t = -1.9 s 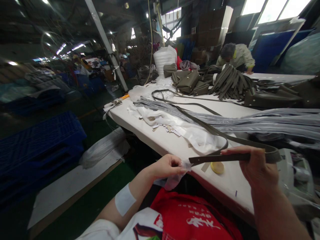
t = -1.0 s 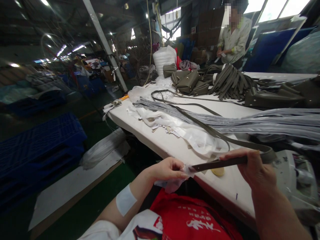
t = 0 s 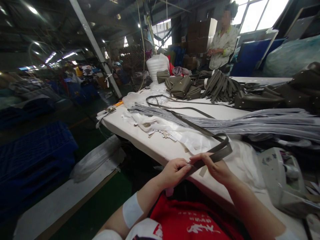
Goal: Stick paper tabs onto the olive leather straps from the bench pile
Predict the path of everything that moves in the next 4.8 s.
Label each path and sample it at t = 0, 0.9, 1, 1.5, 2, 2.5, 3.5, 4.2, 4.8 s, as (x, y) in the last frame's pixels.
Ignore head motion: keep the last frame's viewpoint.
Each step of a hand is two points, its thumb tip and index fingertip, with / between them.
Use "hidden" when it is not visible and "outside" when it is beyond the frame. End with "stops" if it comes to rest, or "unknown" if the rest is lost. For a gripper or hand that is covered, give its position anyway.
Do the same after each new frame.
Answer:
pair of olive leather straps: (222, 141) (210, 142) (211, 143) (204, 145) (203, 145) (194, 149) (200, 141) (198, 151) (200, 143)
translucent white strap sleeve: (170, 190) (168, 193) (167, 195) (184, 169) (178, 166) (186, 152) (179, 185) (180, 187) (184, 186)
left hand: (192, 167)/(189, 177) (187, 167)/(189, 173) (186, 165)/(189, 176) (185, 160)/(187, 172) (178, 161)/(176, 173) (186, 152)/(186, 163) (189, 147)/(188, 160) (191, 151)/(189, 163) (196, 136)/(197, 148)
right hand: (202, 153)/(193, 159) (197, 147)/(196, 153) (194, 148)/(195, 155) (205, 134)/(202, 140) (221, 119)/(217, 129) (199, 135)/(195, 144) (190, 138)/(181, 145) (209, 129)/(206, 141) (212, 108)/(204, 122)

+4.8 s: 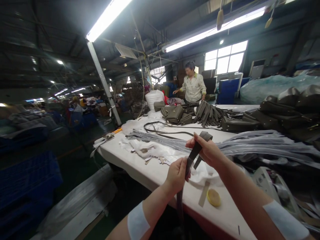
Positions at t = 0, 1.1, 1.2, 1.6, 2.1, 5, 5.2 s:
pair of olive leather straps: (190, 163) (186, 156) (187, 157) (184, 149) (187, 150) (197, 141) hidden
translucent white strap sleeve: (180, 210) (180, 203) (178, 203) (176, 196) (178, 194) (197, 141) hidden
left hand: (186, 157)/(189, 169) (182, 151)/(187, 163) (183, 153)/(187, 165) (180, 142)/(186, 154) (183, 143)/(190, 155) (146, 128)/(144, 128) (156, 143)/(154, 138)
right hand: (194, 134)/(191, 145) (182, 136)/(181, 147) (188, 126)/(187, 136) (185, 116)/(184, 129) (191, 102)/(190, 118) (250, 136)/(255, 139) (220, 159)/(220, 160)

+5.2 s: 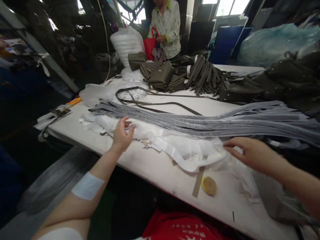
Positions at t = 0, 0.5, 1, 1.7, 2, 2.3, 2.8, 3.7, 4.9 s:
translucent white strap sleeve: hidden hidden hidden (173, 138) (170, 141) (169, 151) (156, 163) hidden (183, 219)
left hand: (134, 125)/(129, 117) (156, 186)/(156, 175) (153, 199)/(155, 190) (153, 198)/(157, 191) (155, 198)/(159, 192) (154, 194)/(155, 182) (135, 165)/(143, 154) unknown
right hand: (226, 148)/(224, 147) (190, 170)/(189, 168) (176, 136)/(173, 133) (169, 133)/(169, 134) (169, 140)/(170, 140) (172, 150)/(172, 151) (182, 175)/(173, 167) unknown

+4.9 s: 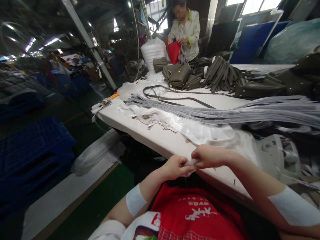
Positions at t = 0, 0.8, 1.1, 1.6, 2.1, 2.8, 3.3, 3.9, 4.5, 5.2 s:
translucent white strap sleeve: (190, 163) (193, 159) (195, 159) (191, 163) (192, 162) (194, 161) (193, 162) (189, 169) (185, 166) (194, 170)
left hand: (195, 171)/(190, 171) (199, 170)/(196, 169) (198, 164)/(197, 171) (194, 157)/(196, 165) (193, 153)/(195, 162) (194, 154)/(198, 163) (182, 147)/(179, 144) (182, 146)/(190, 157) (193, 157)/(195, 159) (199, 164)/(200, 164)
right hand: (199, 167)/(200, 166) (194, 160)/(197, 162) (197, 161)/(200, 166) (199, 156)/(200, 162) (202, 153)/(204, 159) (200, 156)/(200, 161) (204, 155)/(203, 159) (198, 165)/(196, 170) (214, 164)/(215, 155) (200, 161)/(200, 164)

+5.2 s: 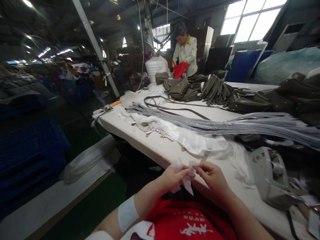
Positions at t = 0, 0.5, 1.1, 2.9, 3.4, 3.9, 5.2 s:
translucent white strap sleeve: (187, 177) (184, 179) (177, 169) hidden hidden (168, 151) (165, 165)
pair of olive leather straps: (170, 109) (170, 109) (170, 109) (168, 107) (173, 104) (179, 78) (193, 128)
left hand: (192, 171)/(193, 172) (194, 172)/(194, 174) (183, 159)/(179, 159) unknown
right hand: (193, 169)/(193, 172) (191, 164)/(196, 169) (183, 170)/(186, 178) (193, 120)/(195, 120) (194, 110)/(196, 112) (191, 68)/(195, 66) (194, 159)/(190, 158)

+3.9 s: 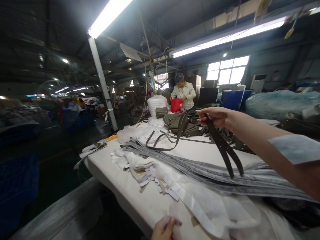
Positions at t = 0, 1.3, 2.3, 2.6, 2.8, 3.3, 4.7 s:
translucent white strap sleeve: (175, 231) outside outside outside outside outside outside
pair of olive leather straps: (183, 120) (215, 209) (217, 198) (218, 192) (221, 195) (221, 195) (232, 218)
left hand: (172, 214)/(179, 224) outside outside outside outside outside outside
right hand: (196, 114)/(200, 112) outside outside outside outside outside outside

